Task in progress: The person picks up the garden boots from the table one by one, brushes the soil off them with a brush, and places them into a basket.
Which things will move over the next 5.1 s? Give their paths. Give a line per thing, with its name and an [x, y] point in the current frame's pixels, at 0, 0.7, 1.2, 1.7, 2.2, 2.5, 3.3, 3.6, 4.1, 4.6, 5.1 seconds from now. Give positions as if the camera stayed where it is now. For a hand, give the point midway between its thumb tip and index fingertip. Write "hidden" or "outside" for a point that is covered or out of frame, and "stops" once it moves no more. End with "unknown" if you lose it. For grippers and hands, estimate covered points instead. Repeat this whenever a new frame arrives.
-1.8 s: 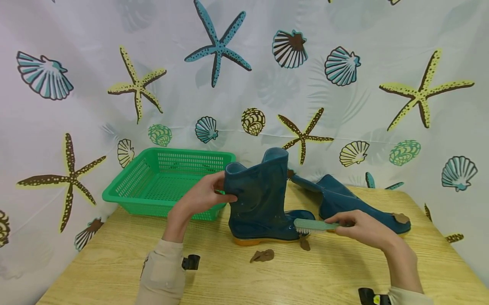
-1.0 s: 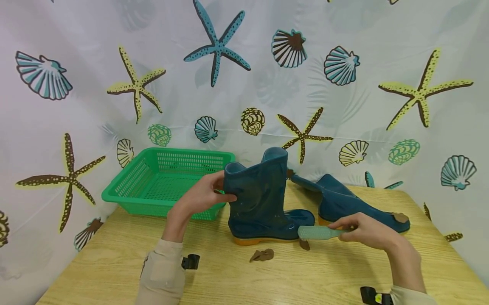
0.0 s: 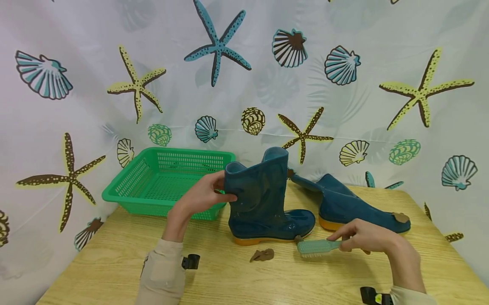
pale green scrub brush: [325, 246] [321, 242] [319, 230] [321, 199] [320, 189] [318, 186] [316, 194] [317, 198] [317, 200] [314, 200] [310, 200]
small brown soil clump: [299, 240] [300, 246] [301, 251] stops
left hand: [242, 188] [241, 188] [241, 188] [242, 188] [242, 188] [242, 190] [242, 187] [241, 187] [234, 167] [233, 163] [250, 173]
right hand: [329, 239] [325, 237] [326, 225] [324, 200] [325, 191] [322, 189] [319, 195] [319, 198] stops

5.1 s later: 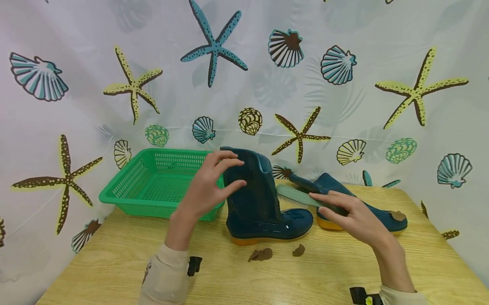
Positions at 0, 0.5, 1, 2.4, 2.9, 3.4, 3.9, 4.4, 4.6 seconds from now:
dark blue rubber boot: [258, 203] [266, 212] [268, 216] [269, 217] [268, 216] [269, 217] [270, 217] [270, 211] [271, 209]
pale green scrub brush: [307, 199] [308, 211] [311, 206] [323, 199] stops
left hand: [247, 173] [273, 189] [273, 197] [281, 199] [280, 197] [279, 199] [276, 195] [274, 176] [273, 173]
right hand: [313, 200] [309, 209] [314, 205] [327, 200] stops

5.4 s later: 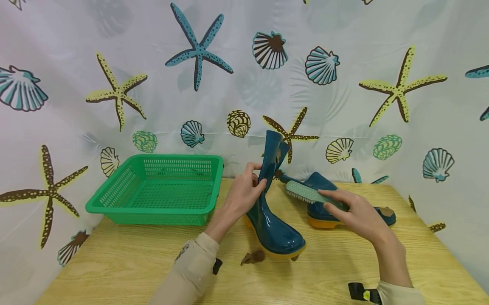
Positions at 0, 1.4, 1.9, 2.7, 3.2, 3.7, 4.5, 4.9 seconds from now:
dark blue rubber boot: [267, 199] [260, 187] [265, 200] [264, 206] stops
pale green scrub brush: [314, 195] [317, 192] [318, 191] [315, 186] [312, 184] [300, 186] [295, 192] [295, 194]
flat brown soil clump: hidden [272, 154] [274, 169] [270, 181] [269, 183] [265, 184] [262, 182] [262, 181]
left hand: [265, 172] [251, 169] [252, 178] [251, 184] [248, 180] [246, 183] stops
right hand: [318, 196] [319, 192] [323, 192] [319, 189] [315, 188] [305, 190] [298, 194] [300, 196]

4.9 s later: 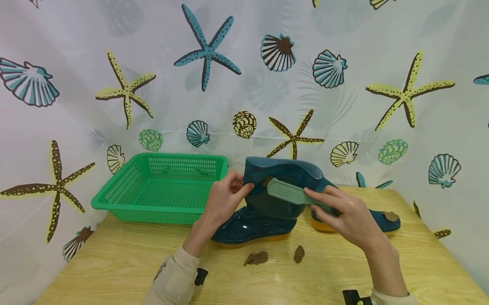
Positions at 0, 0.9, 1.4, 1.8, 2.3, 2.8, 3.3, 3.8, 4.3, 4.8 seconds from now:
flat brown soil clump: [269, 181] [270, 184] [271, 182] [271, 180] [268, 183] [271, 181] [272, 182] [272, 182] [272, 194] [272, 208]

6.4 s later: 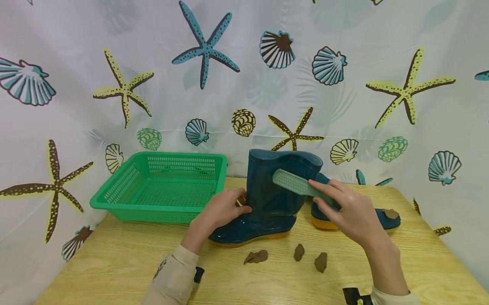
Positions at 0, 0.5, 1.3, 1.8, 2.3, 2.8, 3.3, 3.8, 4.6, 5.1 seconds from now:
dark blue rubber boot: [267, 203] [269, 203] [272, 198] [270, 189] [258, 179] [240, 171] [205, 155] [184, 160] [180, 168] [181, 167]
left hand: [251, 205] [252, 204] [257, 198] [254, 190] [242, 182] [220, 168] [192, 152] [172, 159] [171, 164] [178, 166]

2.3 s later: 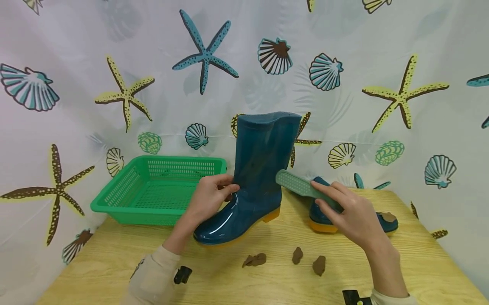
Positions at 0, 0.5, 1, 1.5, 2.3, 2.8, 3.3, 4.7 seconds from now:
dark blue rubber boot: [256, 182] [239, 174] [205, 158] [183, 164] [180, 171] [181, 171] [184, 171] [181, 167]
left hand: [241, 185] [219, 171] [191, 155] [172, 162] [171, 167] [178, 169] [182, 172] [202, 170]

